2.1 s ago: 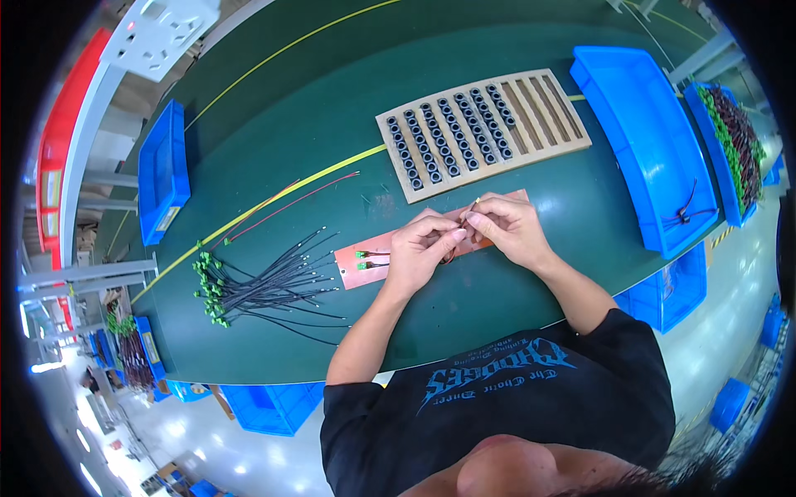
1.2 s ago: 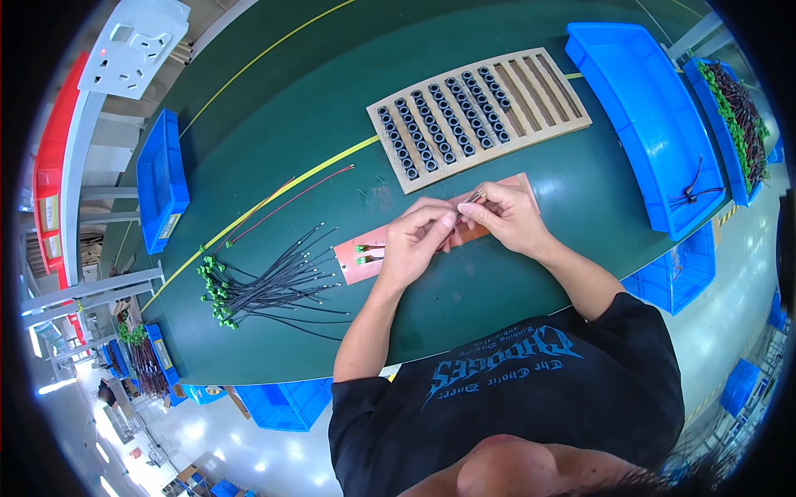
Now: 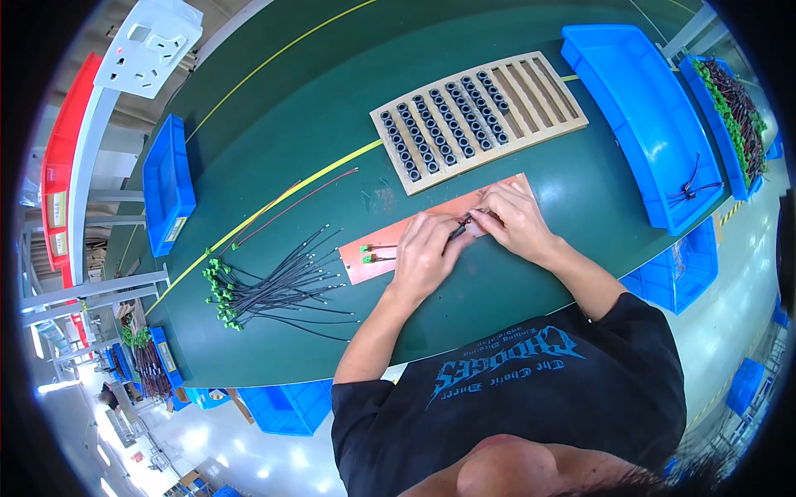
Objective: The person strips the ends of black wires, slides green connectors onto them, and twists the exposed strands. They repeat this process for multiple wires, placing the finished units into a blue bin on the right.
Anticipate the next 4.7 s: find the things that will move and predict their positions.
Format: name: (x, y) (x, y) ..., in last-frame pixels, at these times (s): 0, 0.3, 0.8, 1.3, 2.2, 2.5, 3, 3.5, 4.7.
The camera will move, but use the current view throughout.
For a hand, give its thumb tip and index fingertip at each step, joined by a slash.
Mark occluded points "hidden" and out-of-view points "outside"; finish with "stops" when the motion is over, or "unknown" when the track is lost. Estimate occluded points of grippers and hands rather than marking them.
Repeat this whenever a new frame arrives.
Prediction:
red and black wire pair with ferrite core and green connectors: (456, 231) (445, 231) (447, 230) (451, 225) (450, 220) (460, 216) (452, 228) (456, 221) (446, 212)
left hand: (465, 237)/(456, 224) (457, 233)/(447, 229) (460, 232)/(449, 212) (451, 232)/(445, 221) (457, 227)/(446, 216) (476, 206)/(469, 192) (490, 209)/(487, 214) (457, 229)/(461, 212) (449, 217)/(453, 187)
right hand: (476, 213)/(487, 213) (484, 208)/(493, 207) (496, 201)/(508, 203) (498, 199)/(514, 203) (496, 188)/(507, 192) (495, 189)/(507, 192) (500, 196)/(508, 198) (500, 188)/(506, 191) (405, 118)/(395, 144)

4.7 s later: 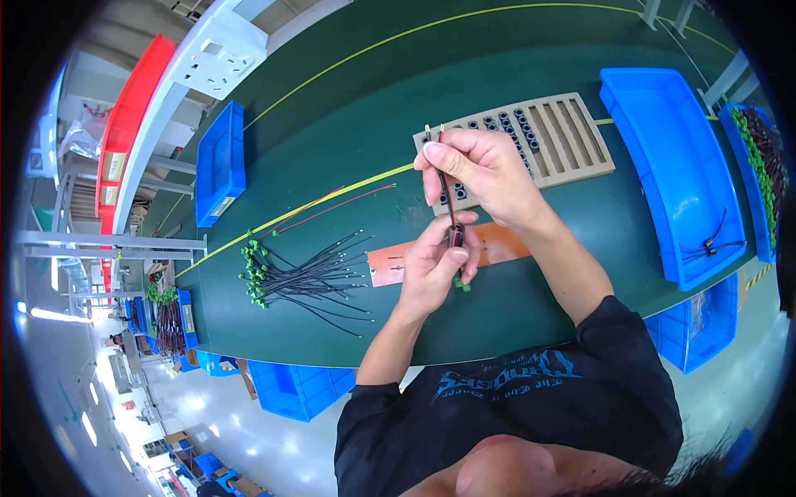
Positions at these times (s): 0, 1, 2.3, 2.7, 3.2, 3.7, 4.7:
red and black wire pair with ferrite core and green connectors: (455, 235) (432, 221) (482, 186) (483, 186) (721, 158) hidden hidden
left hand: (459, 239)/(469, 214) (422, 219)/(451, 223) (487, 305)/(493, 294) (489, 305)/(494, 293) (366, 218)/(375, 198) (326, 215)/(328, 210) (309, 270)/(310, 266)
right hand: (427, 151)/(418, 171) (424, 157)/(419, 173) (470, 98)/(461, 107) (473, 98)/(465, 107) unknown

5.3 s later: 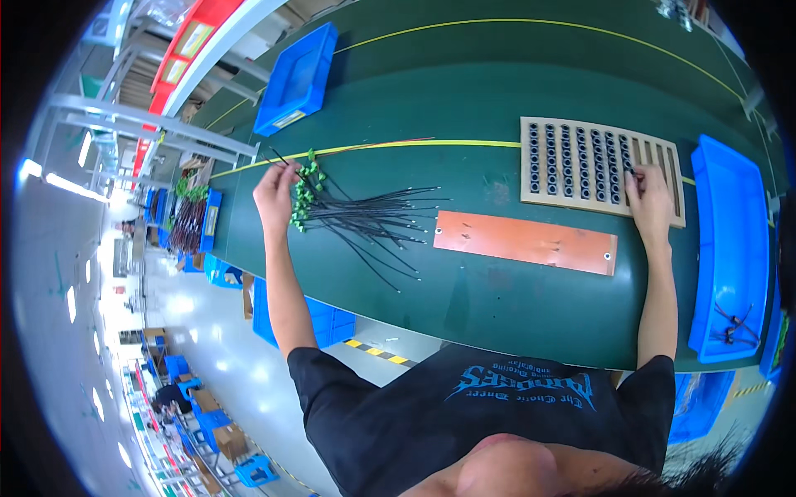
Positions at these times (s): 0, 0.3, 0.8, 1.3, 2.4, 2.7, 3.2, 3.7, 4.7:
red and black wire pair with green connectors: (286, 165) (297, 153) (545, 222) (563, 221) (552, 216) (560, 228) (502, 227) (481, 216) (501, 204)
dark cylindrical ferrite core: (628, 170) (657, 166) (596, 205) (590, 204) (623, 204) (555, 221) (513, 229) (500, 228) (504, 228)
left hand: (293, 168)/(294, 165) (308, 154)/(309, 143) (510, 216)/(512, 210) (527, 217)/(528, 212) (503, 215)/(502, 214) (510, 227)/(507, 227) (468, 241)/(473, 223) (455, 233)/(456, 210) (459, 254)/(459, 241)
right hand: (631, 174)/(637, 171) (654, 165)/(657, 158) (590, 203)/(588, 188) (592, 205)/(591, 185) (619, 206)/(609, 189) (563, 219)/(552, 205) (515, 233)/(505, 222) (507, 233)/(497, 224) (507, 234)/(499, 225)

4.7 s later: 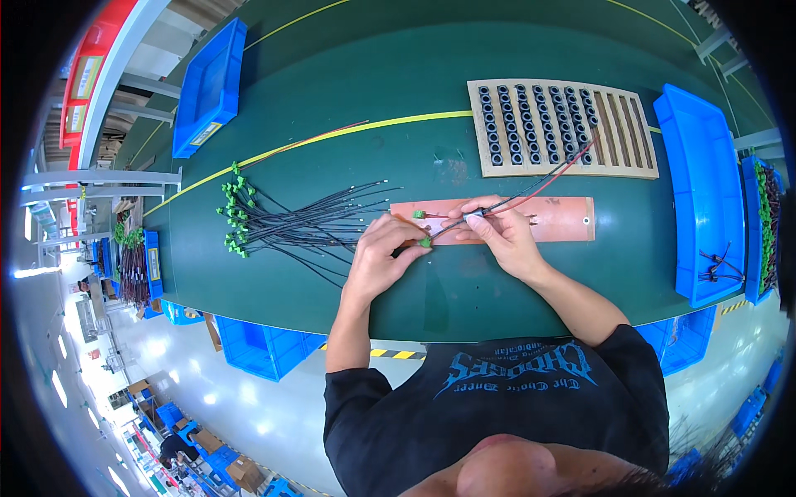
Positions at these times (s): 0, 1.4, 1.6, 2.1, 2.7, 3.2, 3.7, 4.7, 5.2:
red and black wire pair with green connectors: (491, 210) (472, 205) (464, 210) (457, 201) (474, 207) (511, 193) (511, 193) (513, 203) (512, 208)
dark cylindrical ferrite core: (474, 216) (471, 212) (466, 212) (473, 210) (476, 219) (520, 201) (521, 199) (513, 204) (513, 208)
left hand: (423, 248)/(420, 233) (453, 243)/(475, 223) (438, 207)/(454, 182) (367, 160)/(368, 139) (481, 185)/(484, 177) (479, 183)/(482, 174) (481, 184)/(481, 178) (502, 211)/(497, 211) (500, 213)/(499, 215)
right hand: (473, 217)/(462, 209) (465, 222)/(468, 208) (460, 221)/(466, 208) (461, 217)/(462, 205) (470, 226)/(469, 211) (522, 205)/(525, 189) (523, 201)/(520, 192) (525, 213)/(521, 193) (526, 207)/(526, 195)

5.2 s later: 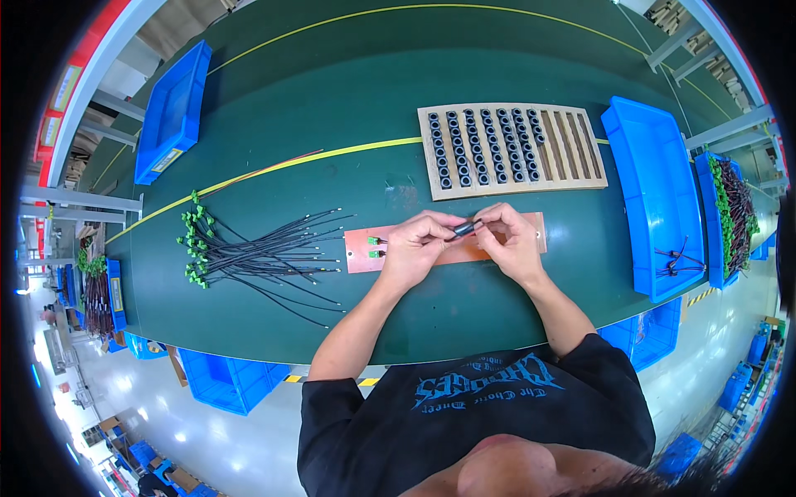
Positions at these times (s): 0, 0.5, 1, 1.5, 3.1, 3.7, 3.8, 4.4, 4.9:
red and black wire pair with green connectors: (463, 229) (461, 223) (462, 228) (457, 225) (483, 218) (482, 223) (481, 223) (477, 233) (460, 241)
left hand: (452, 234)/(450, 236) (451, 233)/(445, 233) (452, 238)/(447, 239) (450, 237)/(444, 234) (477, 225)/(482, 224) (475, 225)/(482, 220) (476, 225)/(482, 221) (477, 228)/(483, 225) (464, 257)/(465, 218)
right hand: (477, 227)/(476, 216) (478, 227)/(472, 215) (475, 226)/(468, 217) (477, 225)/(474, 220) (495, 218)/(492, 219) (495, 219)/(492, 219) (495, 219)/(492, 219) (489, 221)/(489, 223) (489, 229)/(496, 238)

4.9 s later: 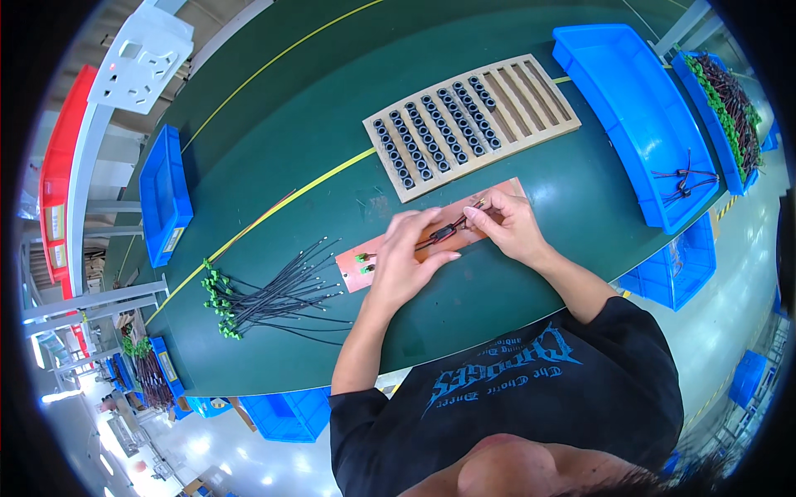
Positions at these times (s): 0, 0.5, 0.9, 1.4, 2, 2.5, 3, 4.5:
red and black wire pair with green connectors: (442, 234) (439, 234) (445, 230) (443, 232) (446, 231) (450, 229) (461, 223) (446, 223)
left hand: (450, 248)/(437, 211) (449, 241)/(434, 217) (445, 240)/(440, 233) (447, 235)/(436, 226) (450, 237)/(435, 224) (452, 236)/(446, 221) (458, 223)/(456, 211) (441, 227)/(445, 221)
right hand: (467, 212)/(479, 218) (481, 205)/(495, 211) (490, 199)/(505, 205) (494, 200)/(508, 207) (496, 198)/(511, 206) (501, 195)/(517, 205) (500, 196)/(516, 204) (490, 173)/(489, 179)

